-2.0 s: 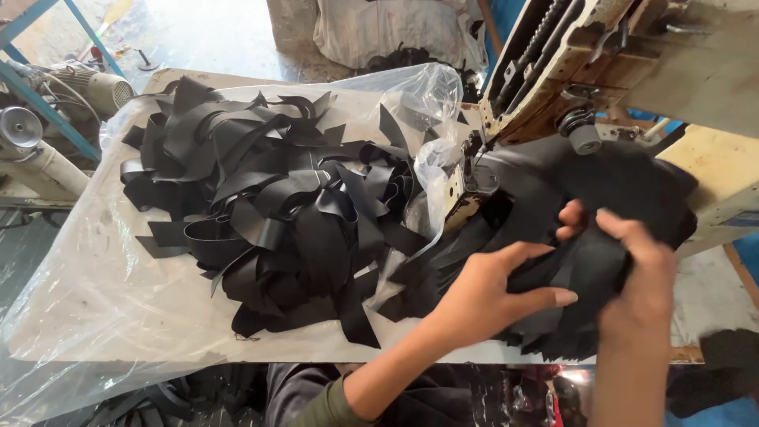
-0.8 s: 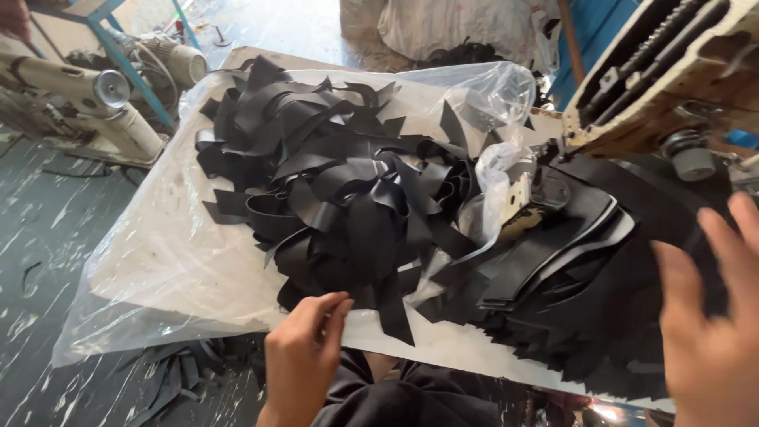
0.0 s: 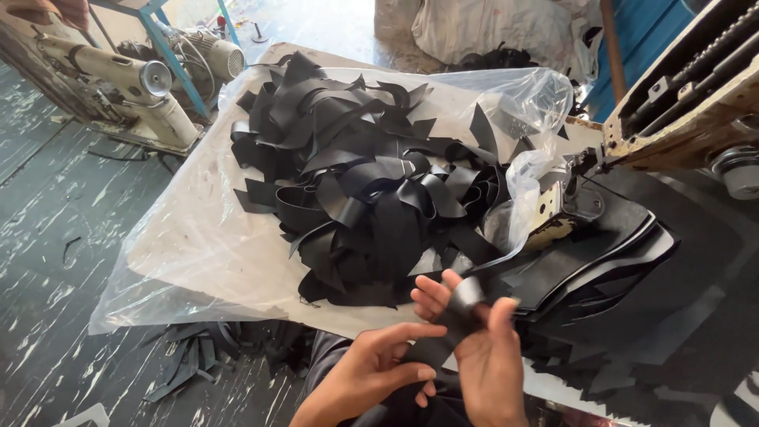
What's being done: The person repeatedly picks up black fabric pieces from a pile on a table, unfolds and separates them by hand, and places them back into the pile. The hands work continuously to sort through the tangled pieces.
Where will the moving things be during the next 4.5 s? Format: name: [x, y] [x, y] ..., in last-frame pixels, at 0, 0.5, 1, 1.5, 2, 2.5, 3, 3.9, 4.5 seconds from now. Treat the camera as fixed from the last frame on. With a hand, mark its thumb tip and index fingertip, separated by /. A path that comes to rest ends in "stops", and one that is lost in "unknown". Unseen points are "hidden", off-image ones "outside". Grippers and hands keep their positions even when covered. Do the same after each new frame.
bundle of black fabric strips: [457, 314] [495, 299] [493, 303] [496, 293] [441, 308] [466, 275] [488, 295] [489, 291] [483, 297]
left hand: [428, 374]/[446, 337] [422, 365]/[423, 352] [409, 280]/[380, 257] [397, 260]/[379, 252] [400, 329]/[399, 312] [354, 319]/[356, 300] [407, 279]/[363, 252] [376, 226]/[368, 200] [395, 305]/[402, 244]
right hand: [515, 300]/[443, 273] [530, 290]/[474, 277] [488, 318]/[467, 310] [506, 308]/[482, 303] [429, 299]/[426, 311] [449, 275]/[450, 274] [496, 290]/[468, 312] [493, 293]/[466, 308] [486, 289]/[453, 306]

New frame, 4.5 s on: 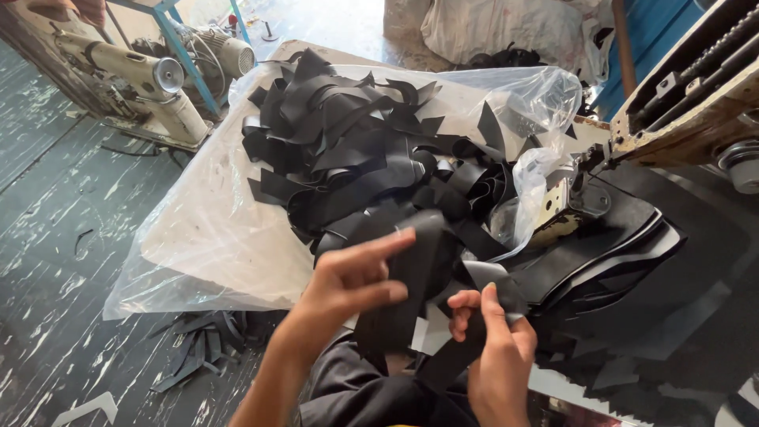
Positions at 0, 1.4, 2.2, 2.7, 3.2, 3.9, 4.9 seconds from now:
bundle of black fabric strips: [489, 297] [521, 306] [481, 292] [455, 321] [450, 336] [505, 299] [470, 345]
left hand: [402, 299]/[410, 241] [441, 219]/[446, 217] [409, 279]/[399, 217] [426, 329]/[432, 312] [409, 350]/[426, 335] [338, 353]/[314, 346] [443, 361]/[459, 338]
right hand: [492, 287]/[458, 304] [568, 297]/[527, 293] [478, 292]/[454, 285] [493, 300]/[435, 298] [483, 308]/[440, 337] [500, 301]/[478, 314] [440, 378]/[441, 370]

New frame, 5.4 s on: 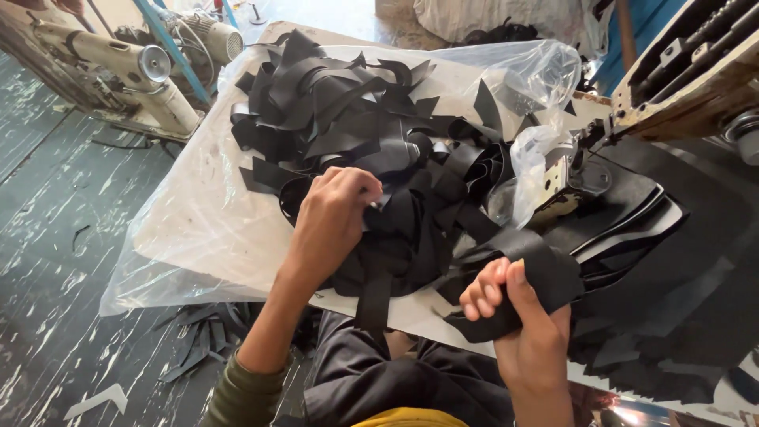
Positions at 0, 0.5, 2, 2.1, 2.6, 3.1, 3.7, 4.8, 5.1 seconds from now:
bundle of black fabric strips: [528, 275] [515, 288] [482, 267] [483, 256] [516, 277] [511, 280] [472, 272] [514, 268] [582, 273]
left hand: [367, 201]/[376, 195] [396, 179]/[381, 159] [455, 237]/[452, 238] [468, 303]/[484, 285] [362, 175]/[365, 140] [315, 129]/[292, 143] [436, 328]/[460, 229] [454, 308]/[443, 232] [381, 266]/[377, 224]
right hand: [518, 266]/[496, 283] [490, 276]/[474, 282] [488, 257]/[449, 241] [508, 255]/[486, 278] [494, 262]/[475, 246] [486, 264]/[469, 253] [454, 275]/[444, 252] [471, 275]/[493, 232] [565, 251]/[567, 251]

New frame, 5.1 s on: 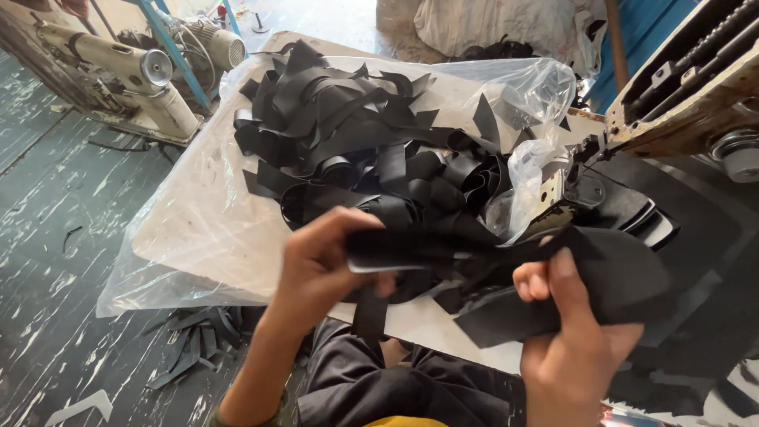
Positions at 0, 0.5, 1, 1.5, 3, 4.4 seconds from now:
bundle of black fabric strips: [581, 282] [488, 282] [496, 285] [496, 287] [505, 289] [494, 289]
left hand: [385, 271]/[383, 230] [472, 278]/[469, 273] [340, 211]/[342, 190] [357, 218]/[347, 201] [321, 166]/[322, 140] [359, 202]/[350, 152]
right hand: [565, 261]/[567, 261] [492, 283]/[466, 266] [483, 289]/[471, 250] [469, 275]/[451, 271] [493, 275]/[476, 274] [476, 276]/[461, 278]

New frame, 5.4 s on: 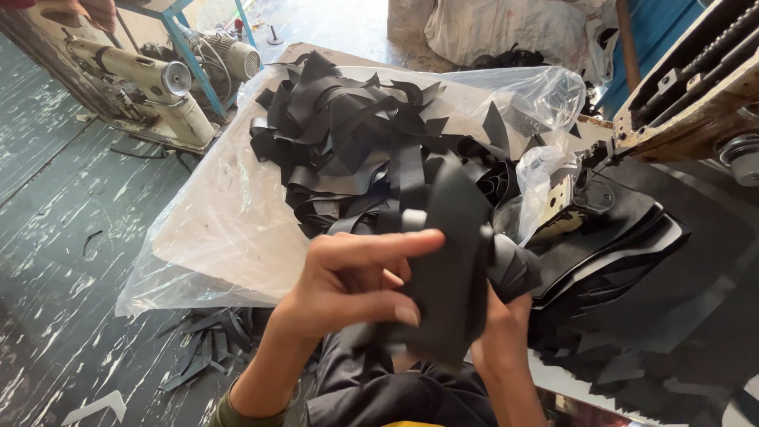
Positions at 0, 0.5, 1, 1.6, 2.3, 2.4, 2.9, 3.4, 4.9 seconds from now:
bundle of black fabric strips: [498, 279] [472, 288] [484, 274] [510, 292] [472, 292] [464, 294] [505, 302] [491, 286] [509, 297]
left hand: [413, 321]/[424, 242] [417, 240]/[406, 187] [406, 309]/[401, 228] [347, 202]/[337, 166] [472, 295]/[465, 241] [450, 263]/[456, 236] [394, 192]/[410, 185] [451, 261]/[473, 240] [364, 163]/[358, 151]
right hand: [481, 277]/[471, 254] [433, 302]/[427, 277] [480, 285]/[481, 261] [518, 287]/[494, 274] [423, 312]/[440, 266] [436, 295]/[431, 287] [517, 287]/[491, 287] [461, 283]/[484, 253] [488, 272]/[478, 266]

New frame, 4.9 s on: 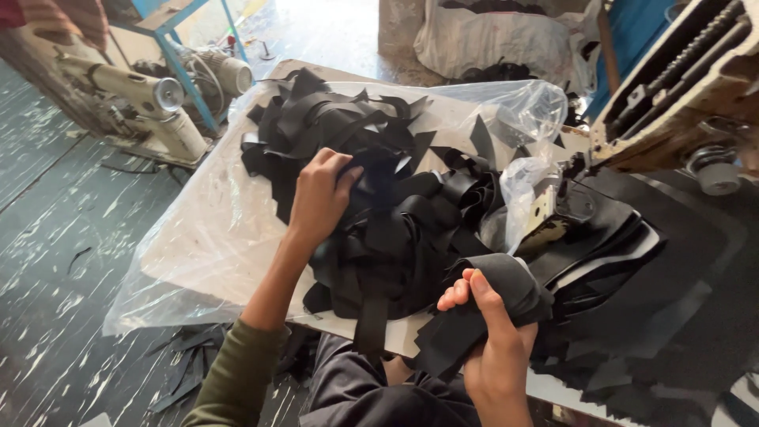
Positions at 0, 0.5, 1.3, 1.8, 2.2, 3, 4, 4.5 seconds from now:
bundle of black fabric strips: [498, 302] [496, 287] [476, 305] [483, 307] [485, 306] [487, 293] [493, 302] [488, 306]
left hand: [357, 172]/[351, 161] [454, 348]/[475, 298] [368, 209]/[354, 188] [345, 202]/[352, 195] [379, 192]/[351, 187] [362, 245]/[376, 240] [367, 210]/[382, 198] [349, 200]/[378, 188]
right hand: [478, 278]/[468, 273] [485, 275]/[480, 259] [500, 278]/[463, 278] [495, 279]/[475, 276] [490, 279]/[474, 275] [511, 274]/[490, 255] [492, 297]/[486, 290] [479, 288]/[477, 284]

